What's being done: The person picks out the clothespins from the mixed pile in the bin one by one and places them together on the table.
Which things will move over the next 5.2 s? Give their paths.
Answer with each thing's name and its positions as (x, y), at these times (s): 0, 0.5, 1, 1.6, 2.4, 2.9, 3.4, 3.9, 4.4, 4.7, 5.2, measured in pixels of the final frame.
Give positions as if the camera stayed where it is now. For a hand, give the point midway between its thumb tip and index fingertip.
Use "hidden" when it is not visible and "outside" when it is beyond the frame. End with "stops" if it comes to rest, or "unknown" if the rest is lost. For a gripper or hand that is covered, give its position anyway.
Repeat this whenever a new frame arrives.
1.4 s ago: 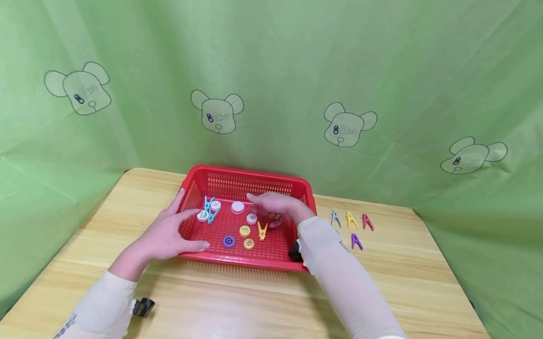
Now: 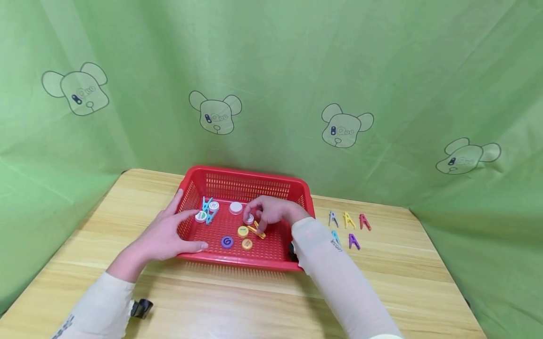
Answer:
yellow clothespin: (257, 230) (257, 230) (258, 230) (258, 230) (254, 229) (251, 225) (256, 218) (271, 203) (307, 202) (319, 206) (339, 217)
right hand: (263, 225) (266, 229) (269, 231) (269, 231) (265, 230) (262, 226) (267, 217) (282, 206) (317, 204) (330, 208) (349, 218)

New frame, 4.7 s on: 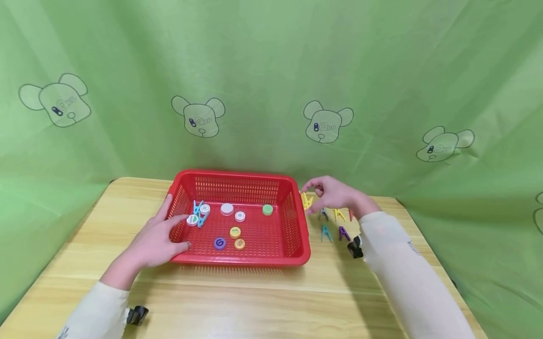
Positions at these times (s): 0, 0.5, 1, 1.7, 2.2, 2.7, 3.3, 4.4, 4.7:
yellow clothespin: (306, 202) (327, 211) (343, 220) (358, 231) (362, 235) stops
right hand: (317, 202) (336, 211) (353, 220) (366, 232) (368, 234) (371, 233) (375, 233) (378, 241) (375, 240)

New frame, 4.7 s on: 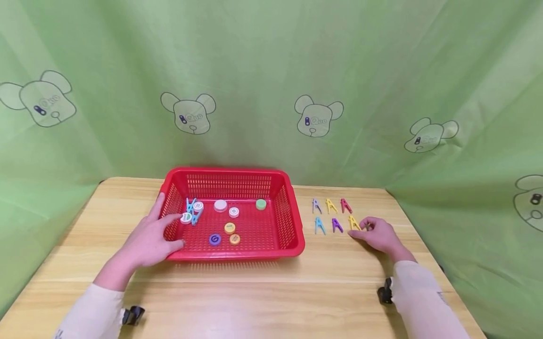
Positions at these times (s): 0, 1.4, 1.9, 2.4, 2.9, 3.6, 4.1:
right hand: (367, 230) (358, 204) (336, 179) (304, 168) (268, 167) (235, 185) (226, 197)

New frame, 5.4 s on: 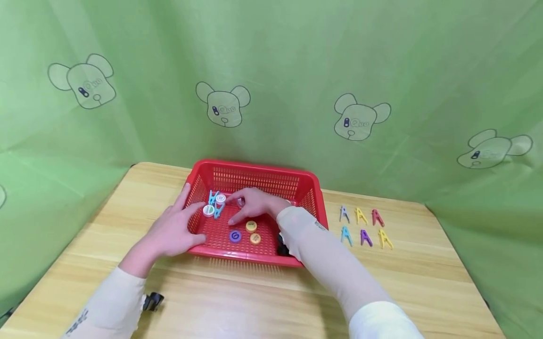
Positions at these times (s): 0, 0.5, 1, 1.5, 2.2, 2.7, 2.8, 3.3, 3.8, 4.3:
right hand: (240, 212) (244, 218) (241, 212) (244, 219) (236, 219) (227, 219) stops

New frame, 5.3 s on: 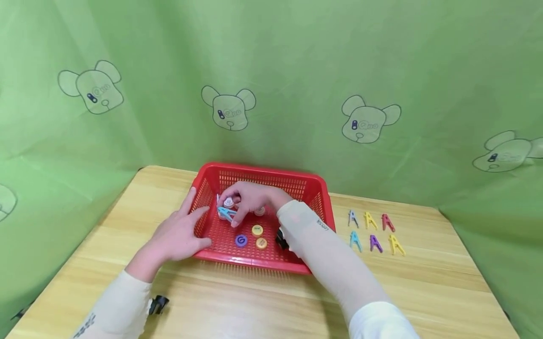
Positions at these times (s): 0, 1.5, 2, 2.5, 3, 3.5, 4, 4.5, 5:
light blue clothespin: (227, 214) (264, 203) (278, 195) (294, 196) (311, 204) (326, 214) (336, 220) (351, 238) (356, 257)
right hand: (239, 215) (274, 206) (289, 200) (305, 203) (322, 209) (336, 218) (346, 223) (360, 241) (366, 259)

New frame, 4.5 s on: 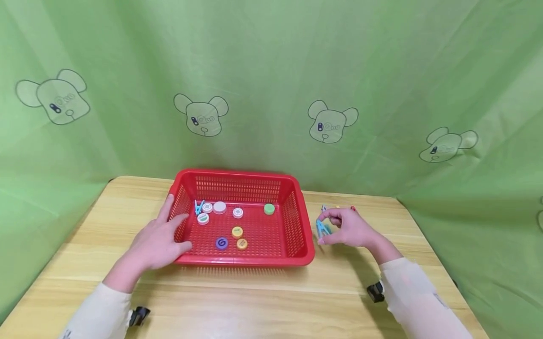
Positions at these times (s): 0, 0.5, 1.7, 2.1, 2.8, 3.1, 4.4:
light blue clothespin: (322, 229) (328, 245) (334, 256) (334, 256) (333, 257) (333, 257) hidden
right hand: (331, 231) (337, 247) (342, 256) (341, 257) (341, 239) (335, 218) (260, 180)

